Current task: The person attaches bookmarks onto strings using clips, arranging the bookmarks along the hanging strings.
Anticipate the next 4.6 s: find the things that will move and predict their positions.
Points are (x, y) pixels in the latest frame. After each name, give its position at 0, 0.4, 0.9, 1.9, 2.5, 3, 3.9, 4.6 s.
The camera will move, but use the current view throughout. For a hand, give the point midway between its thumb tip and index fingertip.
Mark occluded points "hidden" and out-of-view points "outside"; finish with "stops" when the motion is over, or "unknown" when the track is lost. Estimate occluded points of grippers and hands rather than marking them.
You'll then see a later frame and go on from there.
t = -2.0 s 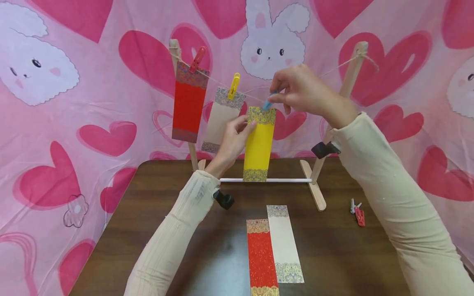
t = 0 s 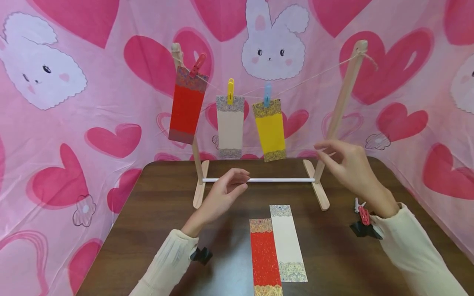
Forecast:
red bookmark: (265, 258) (265, 258) (265, 258) (268, 264) (273, 268) (276, 272) (269, 256) (262, 242)
left hand: (248, 182) (245, 190) (246, 203) (263, 235) (261, 240) (260, 247) (256, 223) (256, 207)
right hand: (319, 150) (325, 166) (331, 186) (360, 213) (367, 215) (374, 217) (368, 218) (370, 218)

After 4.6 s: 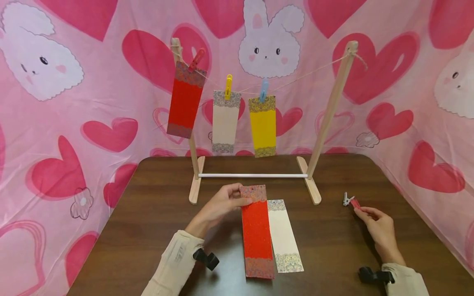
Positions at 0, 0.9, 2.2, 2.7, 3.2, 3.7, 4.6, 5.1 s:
red bookmark: (257, 231) (248, 222) (247, 208) (248, 201) (251, 195) (255, 189) (270, 170) (285, 152)
red clip: (355, 204) (361, 203) (369, 193) (365, 181) (362, 175) (361, 168) (355, 146) (344, 121)
left hand: (251, 200) (248, 194) (245, 186) (249, 180) (252, 174) (257, 169) (272, 149) (281, 128)
right hand: (358, 212) (362, 208) (372, 190) (369, 180) (367, 175) (367, 169) (358, 142) (352, 120)

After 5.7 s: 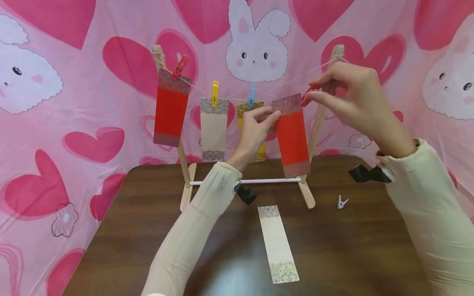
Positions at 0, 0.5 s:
red clip: (308, 96) (287, 72)
right hand: (314, 89) (289, 59)

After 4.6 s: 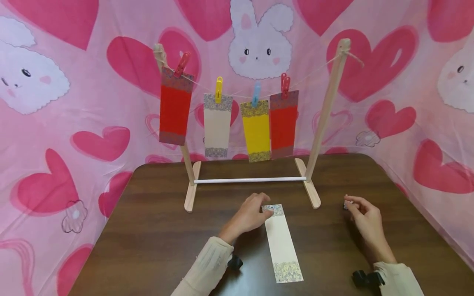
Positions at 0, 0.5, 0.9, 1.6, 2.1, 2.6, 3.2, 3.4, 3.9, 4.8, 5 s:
white bookmark: (281, 242) (282, 241) (283, 246) (289, 261) (288, 256) (285, 234) (274, 224) (274, 223) (274, 221) (284, 192) (287, 184)
white clip: (347, 203) (346, 202) (346, 203) (342, 203) (340, 203) (341, 210) (341, 216) (342, 214) (355, 195) (367, 156) (368, 150)
left hand: (272, 208) (274, 220) (271, 226) (272, 229) (275, 221) (273, 202) (268, 191) (269, 190) (269, 187) (276, 162) (279, 154)
right hand: (348, 201) (354, 206) (352, 209) (349, 210) (346, 207) (350, 210) (346, 212) (348, 207) (361, 193) (373, 150) (375, 144)

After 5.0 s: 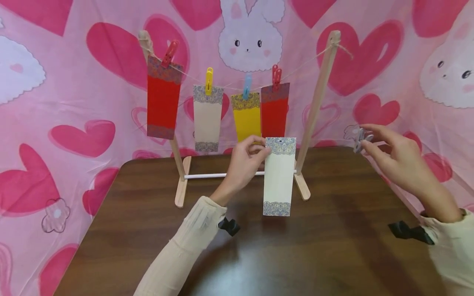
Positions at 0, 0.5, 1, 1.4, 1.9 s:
white bookmark: (279, 177) (286, 159) (295, 140) (299, 122) (308, 108)
white clip: (359, 141) (361, 127) (344, 95) (328, 66) (317, 48)
left hand: (270, 148) (277, 128) (285, 107) (287, 91) (295, 78)
right hand: (363, 137) (366, 125) (352, 97) (340, 62) (326, 40)

